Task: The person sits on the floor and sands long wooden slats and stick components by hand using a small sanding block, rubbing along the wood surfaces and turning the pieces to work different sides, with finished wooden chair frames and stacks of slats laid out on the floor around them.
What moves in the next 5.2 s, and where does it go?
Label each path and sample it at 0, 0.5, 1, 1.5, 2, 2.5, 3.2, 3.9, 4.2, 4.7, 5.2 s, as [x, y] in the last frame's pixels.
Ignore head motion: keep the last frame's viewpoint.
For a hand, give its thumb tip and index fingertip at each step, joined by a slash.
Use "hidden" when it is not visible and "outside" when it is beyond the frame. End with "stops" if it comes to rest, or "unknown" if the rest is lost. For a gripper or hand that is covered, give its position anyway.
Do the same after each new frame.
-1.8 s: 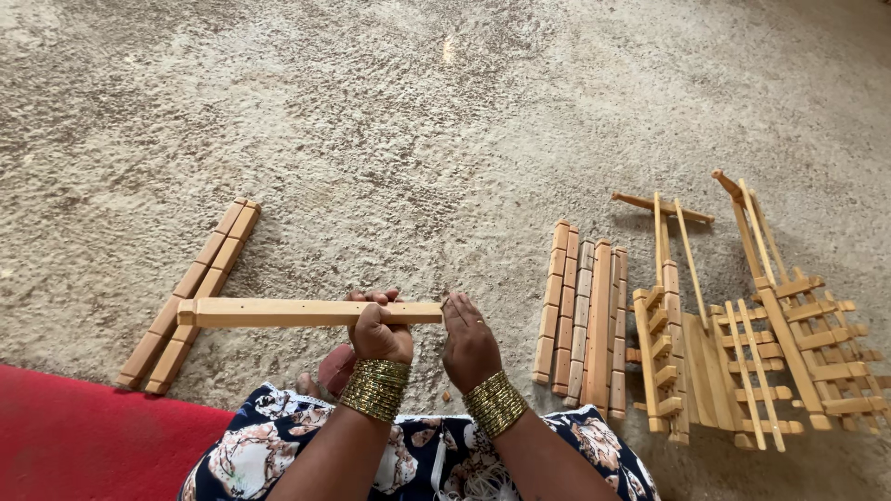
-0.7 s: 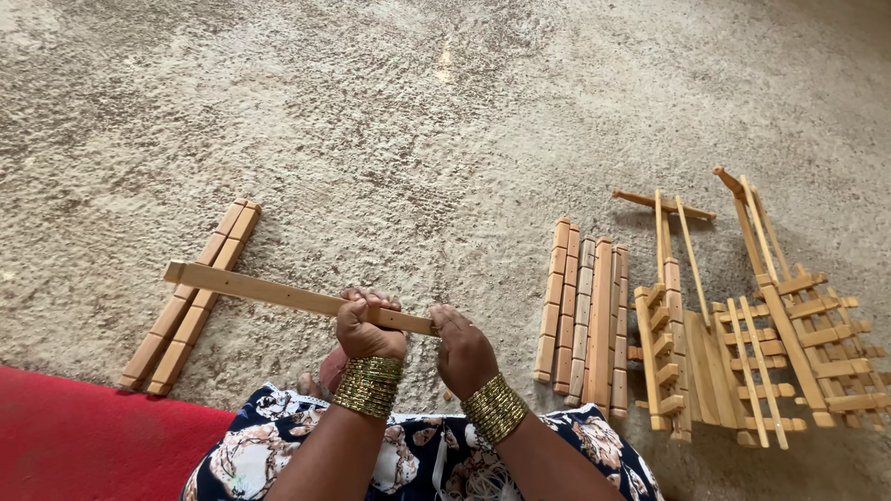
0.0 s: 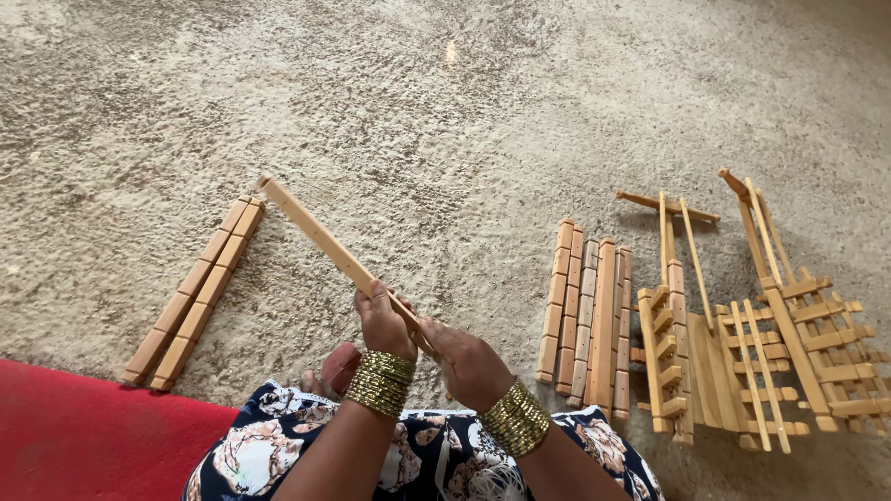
plain wooden slat with small holes: [348, 267] [426, 283] [375, 274] [410, 286] [381, 269] [394, 273] [419, 275] [447, 292] [411, 278] [469, 311] [446, 293]
small piece of sandpaper: [419, 330] [437, 305] [413, 342] [421, 322] [416, 329] [421, 317] [436, 310] [455, 300] [425, 318] [473, 290] [448, 308]
left hand: [374, 282]/[374, 277] [420, 301]/[433, 288] [364, 287]/[393, 291] [398, 299]/[419, 303] [386, 278]/[397, 279] [397, 285]/[410, 292] [427, 295]/[431, 285] [436, 311]/[458, 315] [397, 292]/[423, 294] [465, 315]/[479, 327] [440, 304]/[465, 311]
right hand: [443, 347]/[422, 317] [451, 323]/[437, 306] [437, 360]/[408, 353] [439, 332]/[422, 332] [434, 340]/[408, 332] [440, 333]/[423, 327] [456, 328]/[437, 310] [471, 317]/[455, 302] [442, 334]/[428, 327] [481, 297]/[469, 296] [453, 314]/[442, 314]

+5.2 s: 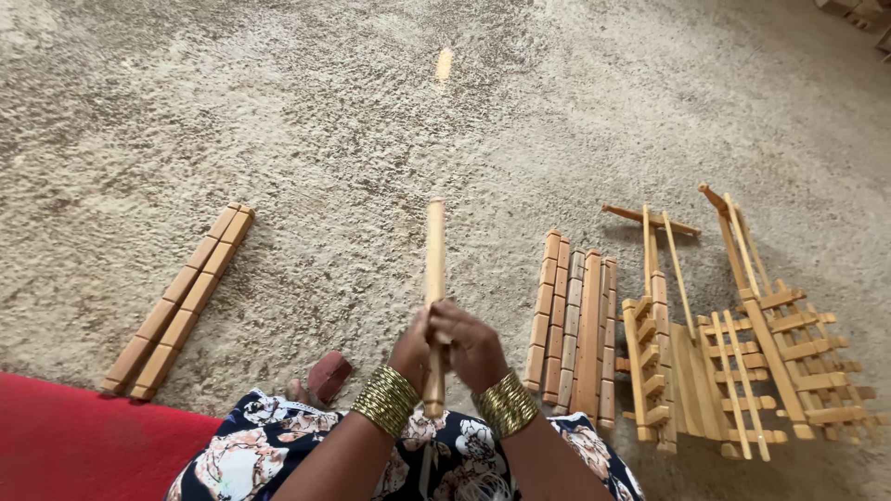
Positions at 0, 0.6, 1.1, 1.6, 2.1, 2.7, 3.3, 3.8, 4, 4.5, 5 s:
plain wooden slat with small holes: [434, 302] [489, 340] [412, 290] [489, 351] [483, 340] [487, 350] [404, 276] [300, 245] [257, 262] [213, 296] [237, 302]
small piece of sandpaper: [436, 317] [528, 267] [416, 319] [537, 269] [514, 271] [549, 276] [421, 317] [333, 326] [292, 310] [262, 306] [265, 323]
left hand: [428, 313]/[453, 321] [478, 350]/[491, 340] [395, 297]/[423, 295] [486, 374]/[481, 334] [466, 383]/[479, 332] [458, 381]/[476, 339] [409, 296]/[401, 275] [327, 272]/[291, 245] [271, 289]/[261, 277] [220, 304]/[208, 289] [237, 311]/[229, 283]
right hand: [441, 323]/[430, 323] [534, 286]/[522, 272] [438, 334]/[418, 329] [540, 287]/[532, 267] [523, 289]/[505, 275] [556, 284]/[543, 271] [442, 342]/[419, 319] [340, 331]/[322, 316] [283, 310]/[269, 299] [261, 297]/[252, 289] [264, 314]/[254, 304]

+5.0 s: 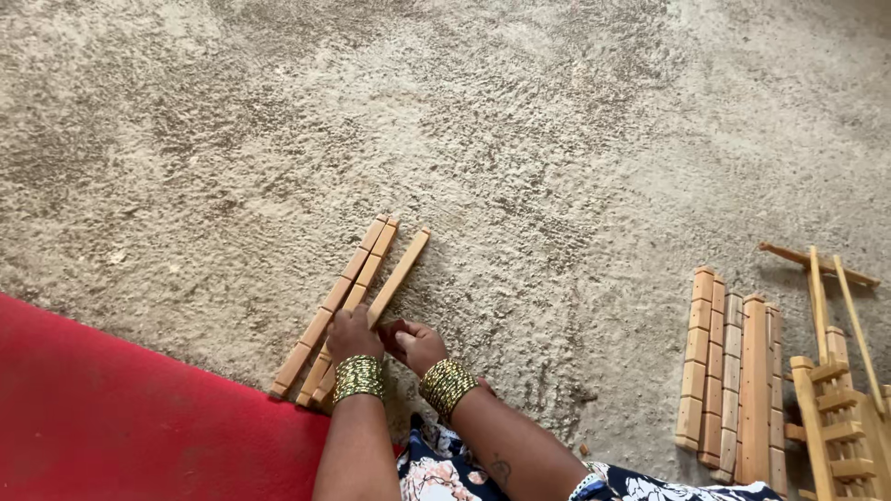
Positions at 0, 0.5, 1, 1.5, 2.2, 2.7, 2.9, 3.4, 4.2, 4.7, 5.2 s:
grooved wooden slat: [696, 355] [696, 355] [696, 355] [696, 355] [688, 355] [654, 360] [643, 342] [604, 336] [618, 320] [592, 323] [589, 354]
small piece of sandpaper: [391, 335] [408, 338] [610, 387] [654, 395] [632, 387] [612, 384] [623, 364] [598, 392] [610, 342] [599, 384] [571, 382]
left hand: [369, 322]/[362, 294] [363, 328]/[356, 297] [417, 310]/[409, 284] [581, 369]/[578, 346] [654, 415]/[639, 394] [620, 408]/[625, 397] [600, 403]/[607, 379] [575, 373]/[592, 375] [597, 363]/[600, 349] [574, 355]/[592, 368] [559, 348]/[590, 366]
right hand: [392, 327]/[381, 315] [407, 334]/[398, 319] [612, 383]/[602, 366] [654, 396]/[665, 393] [632, 395]/[636, 393] [619, 384]/[611, 375] [634, 368]/[627, 364] [604, 437]/[592, 408] [609, 369]/[602, 346] [608, 425]/[599, 394] [581, 409]/[562, 388]

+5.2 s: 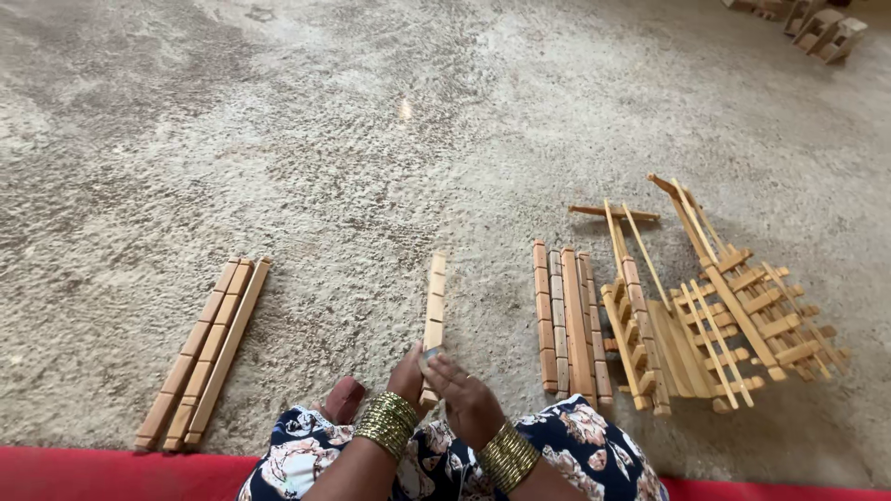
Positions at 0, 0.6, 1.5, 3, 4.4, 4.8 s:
grooved wooden slat: [434, 328] [453, 315] [416, 299] [387, 287] [416, 293] [473, 331]
small piece of sandpaper: [432, 358] [454, 324] [423, 344] [404, 345] [413, 337] [475, 301]
left hand: [421, 333]/[448, 340] [457, 340]/[461, 352] [407, 319]/[427, 329] [387, 317]/[409, 310] [406, 316]/[433, 318] [460, 359]/[463, 337]
right hand: [444, 379]/[425, 366] [466, 336]/[450, 328] [439, 374]/[417, 358] [427, 376]/[410, 362] [432, 362]/[414, 355] [480, 322]/[470, 313]

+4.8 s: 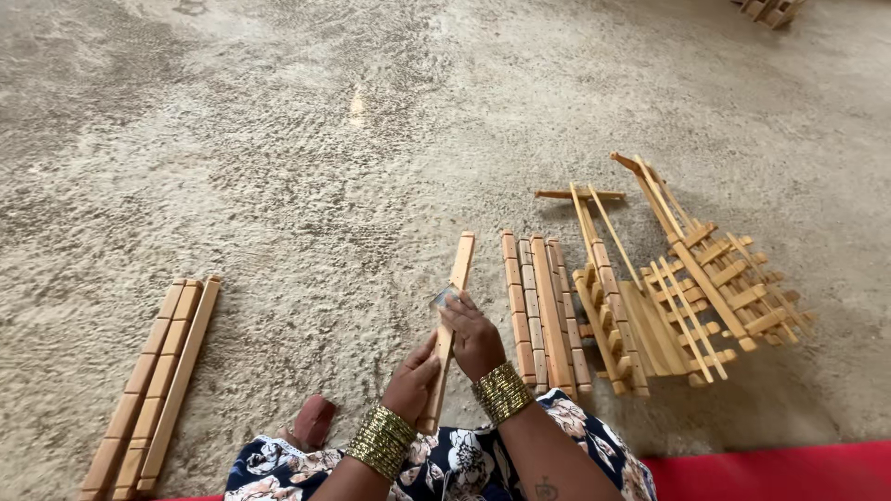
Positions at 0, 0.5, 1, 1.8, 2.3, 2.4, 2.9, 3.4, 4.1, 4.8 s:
grooved wooden slat: [447, 328] [393, 300] [398, 298] [404, 307] [415, 313] [414, 314] [377, 306] [350, 298] [371, 301] [386, 310]
small piece of sandpaper: [445, 299] [395, 338] [399, 344] [401, 333] [415, 317] [414, 317] [386, 349] [370, 371] [384, 356] [389, 343]
left hand: [435, 360]/[437, 337] [366, 320]/[390, 300] [389, 322]/[393, 298] [392, 322]/[414, 326] [404, 332]/[425, 325] [402, 333]/[426, 328] [369, 313]/[400, 309] [339, 314]/[375, 304] [357, 309]/[374, 296] [370, 324]/[388, 311]
right hand: [453, 320]/[441, 312] [413, 361]/[395, 359] [421, 358]/[406, 339] [412, 352]/[397, 341] [425, 338]/[413, 322] [422, 342]/[412, 326] [408, 363]/[386, 362] [403, 384]/[375, 379] [413, 374]/[387, 360] [411, 362]/[390, 355]

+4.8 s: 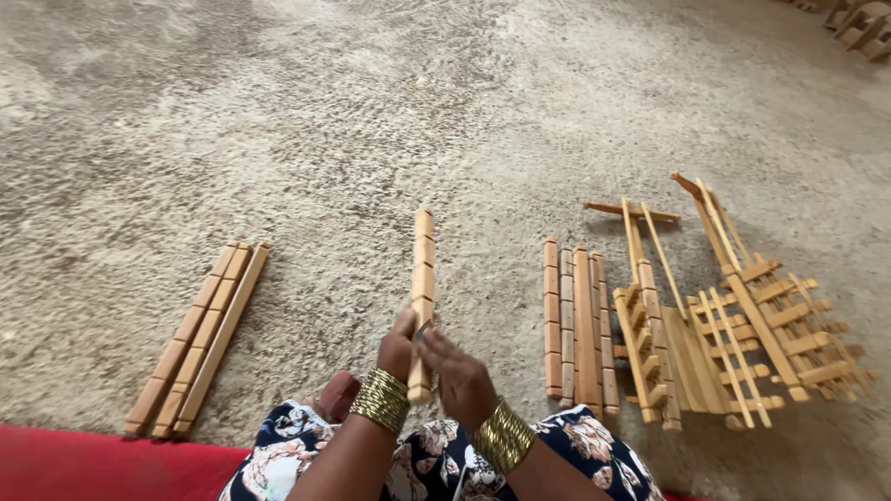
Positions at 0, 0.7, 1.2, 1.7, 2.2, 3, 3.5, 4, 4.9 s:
grooved wooden slat: [422, 302] [421, 300] [452, 314] [413, 298] [410, 297] [404, 293] [460, 323] [427, 303] [466, 328]
small piece of sandpaper: [422, 334] [424, 335] [452, 313] [416, 343] [412, 348] [402, 360] [462, 308] [432, 326] [462, 307]
left hand: [404, 313]/[423, 303] [410, 305]/[421, 290] [440, 322]/[446, 305] [403, 303]/[425, 307] [398, 305]/[418, 300] [389, 300]/[418, 297] [447, 326]/[467, 344] [429, 320]/[437, 329] [462, 339]/[468, 350]
right hand: [441, 356]/[421, 346] [437, 360]/[424, 348] [462, 334]/[451, 321] [436, 358]/[419, 354] [429, 365]/[415, 360] [431, 380]/[409, 377] [475, 327]/[463, 314] [438, 345]/[428, 334] [472, 324]/[462, 317]

